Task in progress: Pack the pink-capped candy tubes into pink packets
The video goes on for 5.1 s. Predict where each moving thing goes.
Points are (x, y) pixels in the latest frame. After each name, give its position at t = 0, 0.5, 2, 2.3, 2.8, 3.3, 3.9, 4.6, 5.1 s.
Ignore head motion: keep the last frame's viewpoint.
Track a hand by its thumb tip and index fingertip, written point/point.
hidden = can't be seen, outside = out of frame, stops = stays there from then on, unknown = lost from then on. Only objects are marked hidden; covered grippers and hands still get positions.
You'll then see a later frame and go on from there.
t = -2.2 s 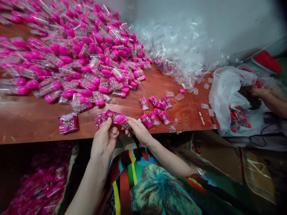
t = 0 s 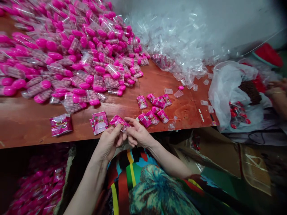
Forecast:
pink-capped candy tube: (123, 125) (146, 108) hidden hidden hidden hidden hidden hidden hidden
pink printed packet: (118, 122) (144, 107) hidden hidden hidden hidden hidden hidden hidden
pink-capped candy tube: hidden hidden (119, 123) (122, 127) (129, 125) (127, 123) (130, 120) (128, 124) (126, 127)
pink printed packet: (100, 121) (100, 121) (109, 118) (116, 120) (124, 125) (116, 123) (120, 122) (116, 123) (116, 123)
left hand: (124, 125)/(125, 139) (118, 127)/(119, 125) (110, 124)/(104, 117) (119, 126)/(115, 128) (125, 126)/(125, 130) (122, 125)/(120, 132) (126, 122)/(123, 128) (119, 120)/(118, 129) (126, 124)/(123, 135)
right hand: (127, 129)/(124, 120) (143, 113)/(145, 104) (121, 121)/(120, 110) (122, 123)/(123, 119) (126, 119)/(126, 118) (122, 126)/(126, 115) (123, 124)/(126, 116) (129, 124)/(127, 119) (126, 126)/(124, 119)

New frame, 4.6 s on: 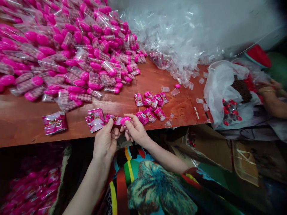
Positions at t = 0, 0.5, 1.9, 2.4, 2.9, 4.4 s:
pink printed packet: (112, 120) (112, 120) (153, 101) hidden hidden hidden
pink-capped candy tube: (112, 90) (112, 90) (112, 90) (109, 90) (118, 102) (127, 116)
pink printed packet: (96, 118) (96, 118) (96, 118) (94, 115) (92, 114) (114, 117)
left hand: (116, 118)/(115, 126) (123, 121)/(120, 133) (110, 123)/(112, 119) (98, 126)/(101, 119) (94, 119)/(95, 115) (120, 120)/(119, 123)
right hand: (125, 121)/(123, 117) (123, 124)/(121, 117) (150, 109)/(136, 110) (110, 89)/(112, 88) (119, 102)/(118, 101) (120, 119)/(123, 110)

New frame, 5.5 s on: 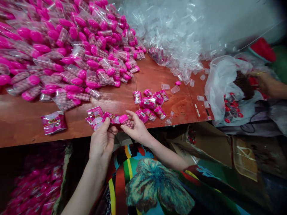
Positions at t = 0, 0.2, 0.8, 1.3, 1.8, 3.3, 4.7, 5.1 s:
pink-capped candy tube: (127, 121) (125, 123) (123, 123) (122, 123) (120, 120) hidden hidden hidden
pink-capped candy tube: hidden hidden hidden hidden hidden hidden (125, 71) (132, 73)
pink printed packet: (96, 115) (96, 115) (96, 115) (96, 115) (96, 115) (89, 114) (103, 98) (110, 92)
left hand: (112, 117)/(110, 121) (116, 118)/(116, 122) (122, 121)/(123, 126) (124, 121)/(125, 128) (123, 120)/(123, 126) (99, 120)/(99, 125) (109, 100)/(105, 108) (116, 93)/(110, 100)
right hand: (121, 128)/(124, 112) (120, 129)/(122, 115) (127, 124)/(123, 114) (126, 123)/(122, 115) (125, 123)/(122, 120) (100, 116)/(94, 113) (124, 77)/(122, 81) (128, 76)/(129, 73)

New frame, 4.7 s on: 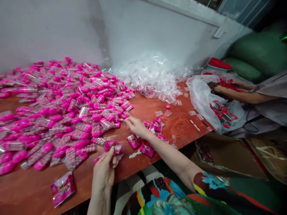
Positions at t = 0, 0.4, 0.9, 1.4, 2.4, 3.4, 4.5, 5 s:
pink-capped candy tube: (124, 115) (130, 113) (132, 138) (131, 146) (129, 151) hidden hidden hidden
pink printed packet: (112, 147) (116, 139) (114, 143) (117, 146) (120, 147) (151, 115) stops
left hand: (117, 148)/(115, 156) (122, 139)/(118, 146) (119, 144)/(114, 148) (124, 146)/(122, 147) (130, 148)/(132, 157) (114, 165)/(113, 163) (121, 150)/(119, 156) (116, 151)/(115, 157)
right hand: (125, 121)/(124, 124) (127, 116)/(127, 113) (129, 142)/(128, 134) (129, 153)/(129, 142) unknown

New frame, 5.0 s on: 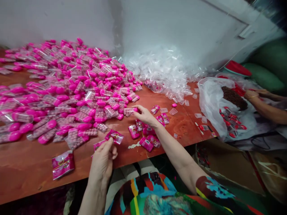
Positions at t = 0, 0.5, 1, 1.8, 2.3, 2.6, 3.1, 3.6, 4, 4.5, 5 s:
pink-capped candy tube: (130, 112) (129, 144) (133, 145) (132, 151) (130, 149) (132, 148) hidden hidden hidden hidden hidden
pink printed packet: (114, 137) (123, 142) (118, 141) (120, 141) (124, 143) (129, 144) (140, 125) stops
pink printed packet: hidden (102, 150) (102, 150) (102, 150) (102, 150) (102, 150) (102, 150) (100, 150) (101, 149) (117, 145) (117, 143)
left hand: (116, 138)/(114, 143) (127, 147)/(126, 146) (119, 143)/(118, 145) (128, 148)/(130, 149) (135, 151)/(135, 161) (136, 150)/(137, 156) (126, 154)/(129, 155) (103, 155)/(104, 157) (106, 151)/(103, 153) (120, 146)/(118, 154) (118, 140)/(118, 145)
right hand: (133, 113)/(130, 109) (130, 147)/(124, 136) (134, 147)/(130, 139) (129, 159)/(128, 140) (132, 152)/(129, 140) (133, 156)/(130, 142) (153, 130)/(141, 130) (103, 149)/(104, 146) (109, 147)/(104, 147) (122, 142)/(116, 140) (121, 139)/(115, 140)

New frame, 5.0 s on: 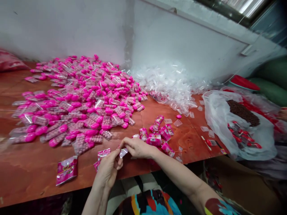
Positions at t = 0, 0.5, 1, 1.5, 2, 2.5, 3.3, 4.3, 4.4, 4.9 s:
pink-capped candy tube: hidden (115, 111) (128, 142) (126, 158) (127, 161) (128, 158) (129, 161) hidden hidden hidden
pink printed packet: (122, 151) (121, 152) (110, 152) (115, 155) (119, 156) (124, 155) (125, 159) hidden hidden hidden
pink printed packet: (104, 155) (104, 155) (104, 155) (104, 155) (104, 155) (104, 155) (104, 155) (106, 157) (106, 157) (113, 153)
left hand: (124, 148)/(123, 154) (123, 151)/(122, 159) (114, 152)/(108, 157) (119, 155)/(117, 164) (130, 159)/(127, 167) (134, 160)/(132, 167) (131, 159)/(124, 151) (111, 169)/(111, 167) (108, 168)/(108, 169) (124, 159)/(120, 167)
right hand: (126, 147)/(120, 148) (120, 114)/(113, 112) (127, 142)/(126, 141) (125, 164)/(126, 162) (128, 167)/(127, 162) unknown

